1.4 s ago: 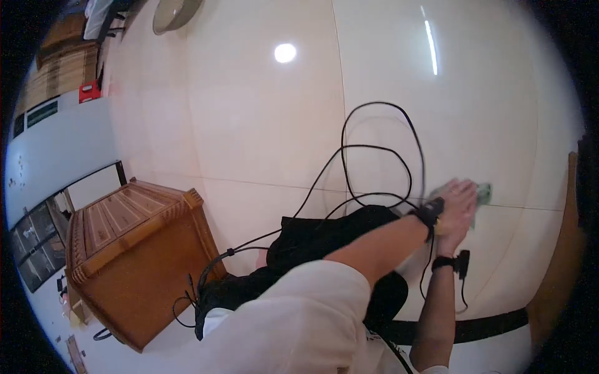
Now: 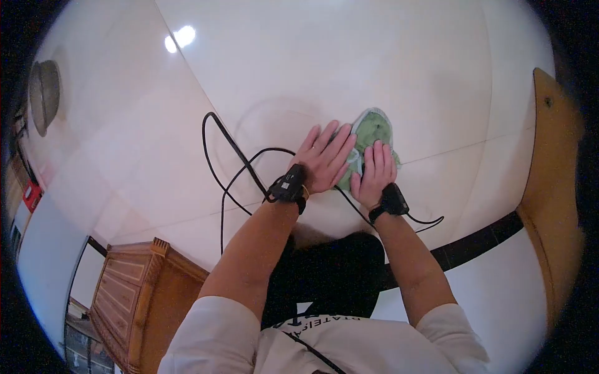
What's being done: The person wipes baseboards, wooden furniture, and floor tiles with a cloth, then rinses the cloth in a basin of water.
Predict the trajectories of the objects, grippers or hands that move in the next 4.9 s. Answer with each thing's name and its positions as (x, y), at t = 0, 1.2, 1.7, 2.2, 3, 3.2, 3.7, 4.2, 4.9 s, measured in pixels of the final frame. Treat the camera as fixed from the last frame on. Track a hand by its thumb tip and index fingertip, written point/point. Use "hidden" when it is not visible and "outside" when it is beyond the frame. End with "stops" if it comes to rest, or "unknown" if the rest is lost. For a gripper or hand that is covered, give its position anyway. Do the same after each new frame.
green cleaning cloth: (368, 145) (332, 171) (292, 193) (395, 156) (380, 160) (448, 138) (432, 134) (253, 205) (257, 199)
left hand: (343, 164)/(351, 136) (321, 192)/(318, 177) (287, 209)/(284, 197) (394, 181)/(391, 170) (380, 179)/(380, 166) (457, 161)/(454, 149) (435, 163)/(431, 151) (257, 226)/(253, 218) (273, 220)/(271, 211)
right hand: (354, 171)/(367, 147) (341, 182)/(343, 167) (307, 199)/(300, 190) (409, 163)/(414, 148) (391, 173)/(390, 156) (460, 147)/(463, 132) (436, 144)/(447, 132) (272, 217)/(262, 202) (283, 225)/(271, 204)

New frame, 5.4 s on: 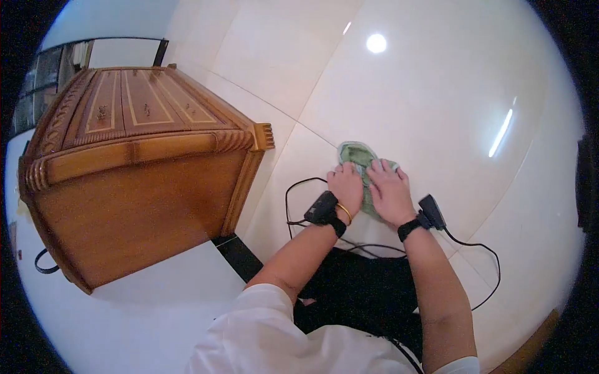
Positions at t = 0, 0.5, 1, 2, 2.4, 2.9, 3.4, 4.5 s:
green cleaning cloth: (363, 170) (296, 121) (389, 166) (517, 113) (560, 204) (475, 30) (567, 248) (546, 280)
left hand: (354, 179)/(352, 171) (283, 125)/(280, 125) (387, 172)/(382, 160) (522, 132)/(509, 95) (557, 213)/(563, 180) (483, 33)/(459, 20) (562, 253)/(571, 239) (556, 243)/(566, 226)
right hand: (374, 189)/(373, 169) (452, 151)/(470, 135) (450, 155)/(466, 138) (516, 233)/(531, 236) (514, 233)/(528, 238) (514, 238)/(528, 240) (518, 238)/(529, 239) (544, 275)/(549, 280)

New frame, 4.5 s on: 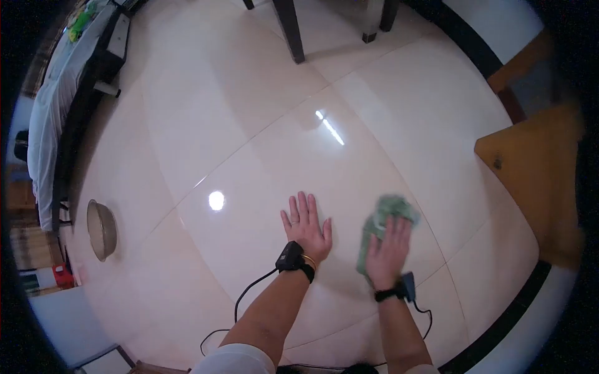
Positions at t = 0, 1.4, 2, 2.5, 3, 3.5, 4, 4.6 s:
green cleaning cloth: (386, 227) (432, 95) (348, 146) (495, 278) (492, 274) (496, 257) (513, 242) (537, 266)
left hand: (325, 220)/(308, 196) (319, 227)/(307, 204) (318, 225)/(306, 204) (319, 219)/(308, 198) (413, 233)/(408, 211) (464, 245)/(461, 226) stops
right hand: (372, 237)/(392, 216) (429, 87)/(432, 79) (347, 154)/(345, 138) (502, 270)/(509, 266) (491, 268)/(500, 269) (489, 256)/(499, 246) (512, 236)/(518, 234) (532, 272)/(536, 267)

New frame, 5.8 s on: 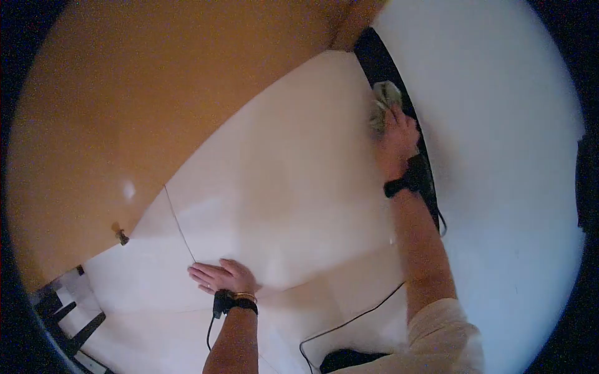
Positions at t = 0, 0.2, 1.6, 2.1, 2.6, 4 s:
green cleaning cloth: (387, 108) (370, 132) (326, 95) (404, 204) (384, 168) (388, 202)
right hand: (383, 128)/(386, 112) (346, 137)/(361, 124) (309, 113)/(311, 88) (387, 203)/(399, 190) (369, 178)/(380, 164) (363, 214)/(378, 197)

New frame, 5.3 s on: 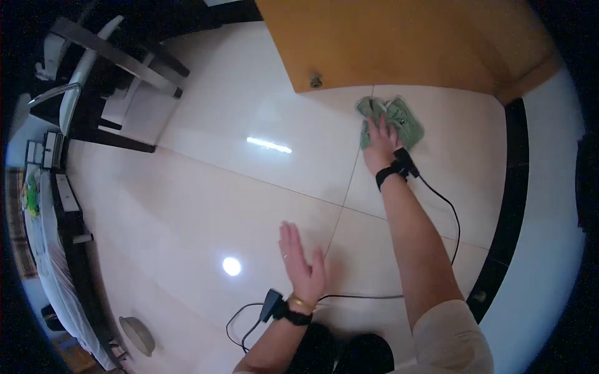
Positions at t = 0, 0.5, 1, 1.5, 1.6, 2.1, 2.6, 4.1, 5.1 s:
green cleaning cloth: (389, 122) (277, 247) (281, 245) (281, 245) (281, 245) (281, 245) (281, 245) (405, 141) (429, 154)
wooden door: (412, 42) (412, 42) outside (490, 31) (532, 93) (555, 215) (549, 228) (515, 234) (515, 234)
left hand: (317, 247)/(291, 223) (270, 245)/(255, 232) (284, 258)/(262, 242) (294, 261)/(263, 243) (297, 259)/(265, 242) (299, 255)/(269, 239) (299, 254)/(269, 239) (357, 204)/(344, 181) (352, 218)/(338, 195)
right hand: (371, 145)/(364, 122) (290, 229)/(279, 226) (278, 3)/outside (309, 133)/(314, 115) (351, 215)/(358, 189) (457, 337)/(458, 319) (467, 347)/(475, 329) (393, 146)/(403, 130) (413, 158)/(431, 147)

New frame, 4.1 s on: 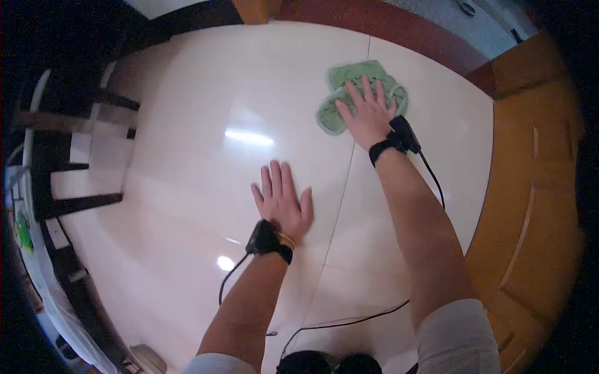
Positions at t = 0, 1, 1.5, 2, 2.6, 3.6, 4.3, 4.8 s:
green cleaning cloth: (361, 95) (397, 106) (414, 71) (345, 78) (476, 174) (274, 129) (340, 135) (335, 139)
left hand: (306, 191)/(281, 165) (306, 209)/(283, 183) (303, 207)/(281, 180) (302, 210)/(280, 182) (302, 206)/(280, 181) (305, 209)/(283, 183) (304, 207)/(281, 182) (181, 223)/(168, 230)
right hand: (341, 103)/(351, 81) (375, 114)/(397, 96) (409, 77)/(414, 70) (330, 89)/(339, 73) (458, 181)/(479, 171) (255, 162)/(248, 132) (331, 151)/(340, 126) (335, 146)/(344, 124)

